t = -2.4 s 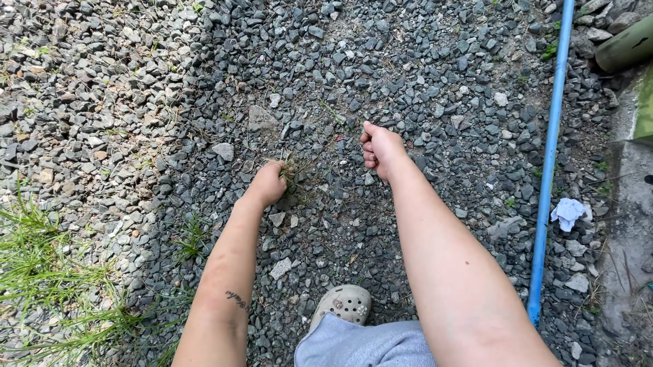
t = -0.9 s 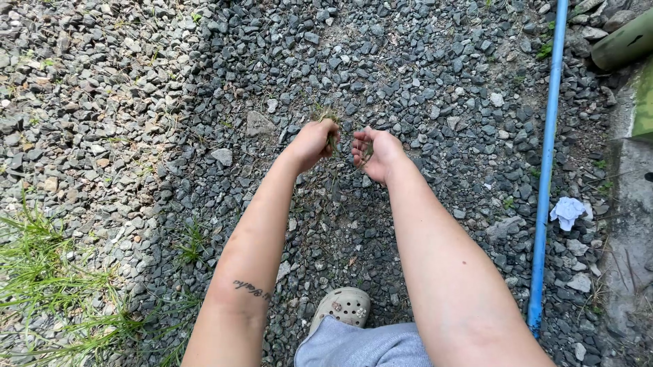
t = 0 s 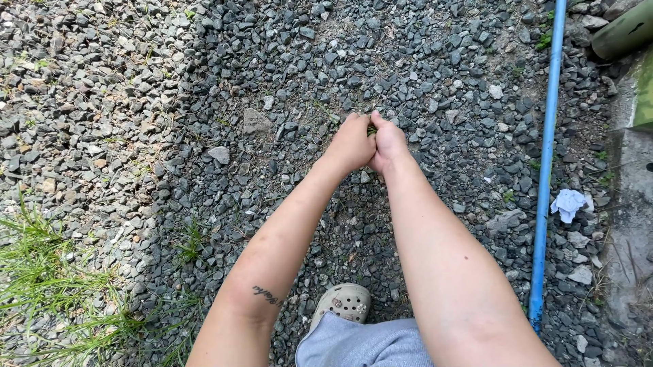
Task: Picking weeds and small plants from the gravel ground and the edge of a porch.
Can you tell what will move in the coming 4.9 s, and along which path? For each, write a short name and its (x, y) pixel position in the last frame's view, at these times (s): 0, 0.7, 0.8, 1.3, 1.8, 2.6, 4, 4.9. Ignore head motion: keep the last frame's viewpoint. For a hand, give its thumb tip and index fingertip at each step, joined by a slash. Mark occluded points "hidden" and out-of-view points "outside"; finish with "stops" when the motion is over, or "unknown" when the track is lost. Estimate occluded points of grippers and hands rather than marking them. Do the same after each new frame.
bunch of green grassy weeds: (371, 131) (361, 146) (359, 147) (360, 149) (359, 149) (363, 144) stops
left hand: (373, 135)/(368, 122) (354, 111)/(359, 109) (333, 111)/(347, 119) (298, 220)/(283, 195) (292, 198)/(284, 192) (334, 182)/(324, 162) (314, 168)/(322, 160) (319, 208)/(322, 196)
right hand: (374, 110)/(359, 117) (382, 101)/(374, 124) (379, 100)/(373, 126) (380, 101)/(375, 125) stops

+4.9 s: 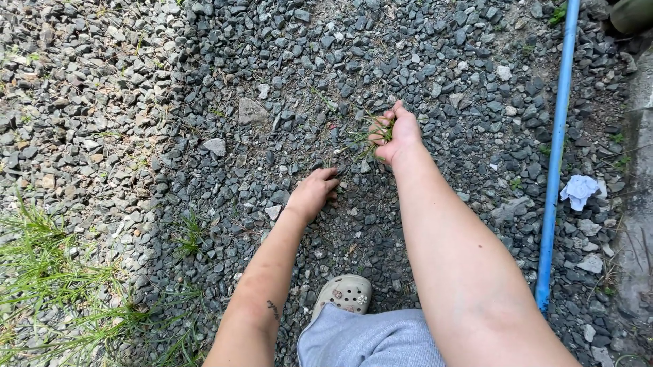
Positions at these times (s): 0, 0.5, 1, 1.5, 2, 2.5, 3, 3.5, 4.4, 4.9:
bunch of green grassy weeds: (382, 133) (381, 133) (380, 132) (379, 133) (377, 134) (374, 135) (359, 139) (367, 151) (372, 129) (364, 144)
left hand: (334, 195)/(337, 183) (320, 196)/(325, 195) (323, 203)/(331, 203) (314, 169)/(310, 165) (310, 177)/(306, 168) (294, 149)/(293, 147) (347, 101)/(349, 97) (362, 121)/(358, 96) (367, 122)/(367, 101) (344, 108)/(346, 100)
right hand: (401, 100)/(392, 116) (402, 100)/(393, 117) (398, 99)/(390, 115) (396, 99)/(388, 116) (395, 101)/(386, 118) (387, 100)/(379, 116) (362, 94)/(353, 118) (363, 104)/(352, 118) (379, 94)/(354, 105) (375, 99)/(368, 112)

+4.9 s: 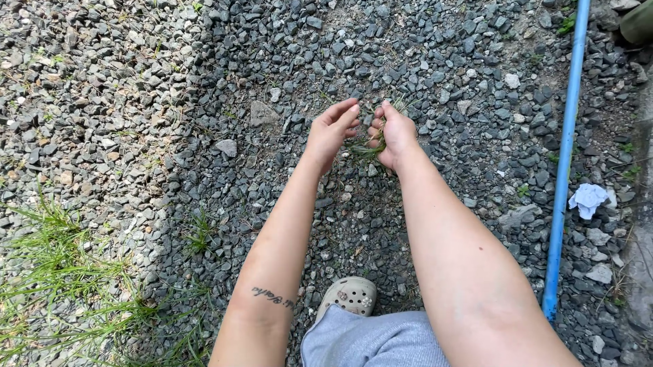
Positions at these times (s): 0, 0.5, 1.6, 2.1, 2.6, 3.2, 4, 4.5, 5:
bunch of green grassy weeds: (373, 146) (374, 140) (387, 135) (416, 117) (464, 131) (517, 160) (623, 183) (560, 143) (439, 70)
left hand: (355, 109)/(357, 101) (316, 173)/(310, 147) (335, 86)/(337, 86) (406, 77)/(407, 74) (471, 77)/(471, 72) (534, 126)/(534, 117) (539, 102)/(526, 71) (465, 53)/(461, 42) (405, 52)/(403, 50)
right hand: (386, 101)/(379, 114) (386, 99)/(378, 113) (390, 90)/(385, 107) (421, 78)/(411, 90) (468, 91)/(456, 98) (554, 98)/(518, 104) outside (623, 71)/(602, 108) (475, 1)/(461, 34)

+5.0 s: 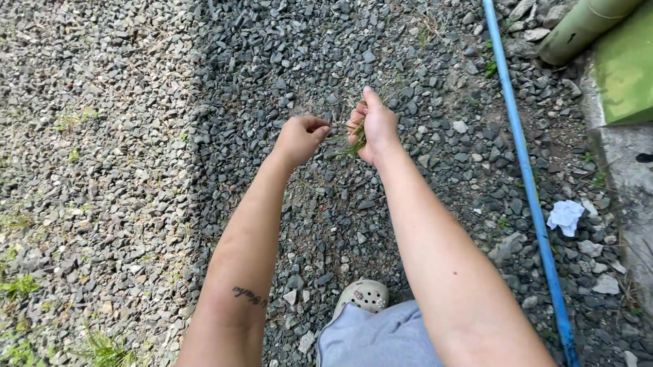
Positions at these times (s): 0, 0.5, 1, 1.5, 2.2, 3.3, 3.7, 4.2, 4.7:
bunch of green grassy weeds: (358, 139) (346, 138) (344, 134) (344, 139) (343, 140) (348, 142) (347, 142) (344, 137) (327, 138)
left hand: (327, 128)/(326, 126) (310, 152)/(310, 150) (304, 171)/(296, 168) (295, 177)/(290, 174) (293, 174)/(284, 173) (287, 159)/(281, 164) (317, 115)/(321, 120) (333, 117)/(331, 113) (292, 132)/(289, 136)
right hand: (369, 85)/(366, 110) (343, 94)/(347, 111) (343, 93)/(346, 111) (342, 97)/(347, 117) (341, 99)/(346, 117) (344, 103)/(348, 119) (336, 101)/(341, 122) (331, 101)/(330, 118) (313, 104)/(313, 113)

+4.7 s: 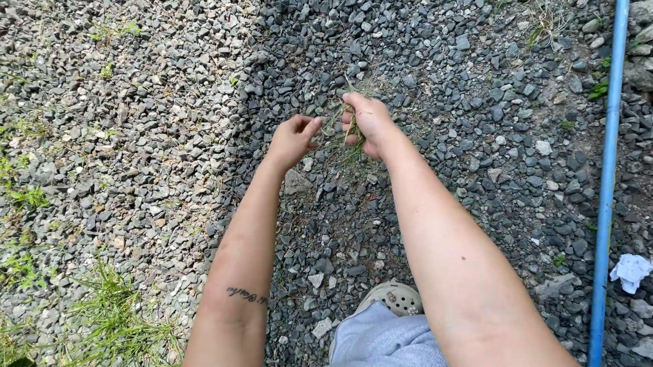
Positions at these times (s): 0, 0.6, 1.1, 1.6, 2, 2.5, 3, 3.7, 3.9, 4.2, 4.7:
bunch of green grassy weeds: (354, 135) (339, 134) (333, 131) (338, 128) (337, 127) (335, 128) (372, 105) (497, 157) (556, 176) outside outside
left hand: (320, 123)/(317, 126) (262, 194)/(255, 191) (255, 188)/(253, 187) (252, 182)/(252, 185) (245, 173)/(246, 179) (269, 135)/(274, 146) (350, 83)/(357, 94) (510, 115)/(516, 104) (576, 131)/(583, 119) outside outside
right hand: (345, 97)/(344, 106) (334, 97)/(338, 111) (332, 97)/(335, 111) (337, 93)/(343, 107) (338, 93)/(341, 105) (331, 92)/(337, 105) (374, 72)/(374, 86) (520, 94)/(496, 105) (585, 114)/(559, 121) outside outside

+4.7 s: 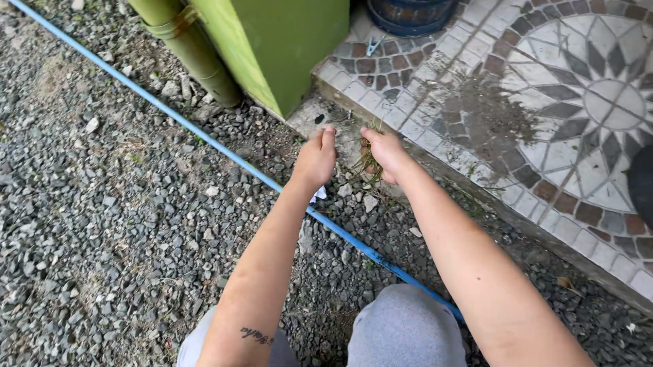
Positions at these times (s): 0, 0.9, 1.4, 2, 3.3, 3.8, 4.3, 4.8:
bunch of green grassy weeds: (368, 159) (482, 139) (481, 123) stops
crumpled white paper: (319, 193) (319, 193) (319, 193) (319, 193) (329, 155) (328, 149) (390, 132) (442, 142)
left hand: (329, 127)/(329, 134) (346, 123)/(336, 127) (310, 124)/(303, 124) (285, 149)/(277, 140) (303, 166)/(303, 163) (304, 164)/(304, 159) (324, 169)/(323, 161) (338, 169)/(338, 162)
right hand: (363, 129)/(361, 141) (471, 122)/(509, 118) (415, 128)/(432, 118) (332, 154)/(342, 144) (334, 167)/(341, 151) (336, 159)/(342, 153) (390, 143)/(397, 139) (434, 158)/(468, 150)

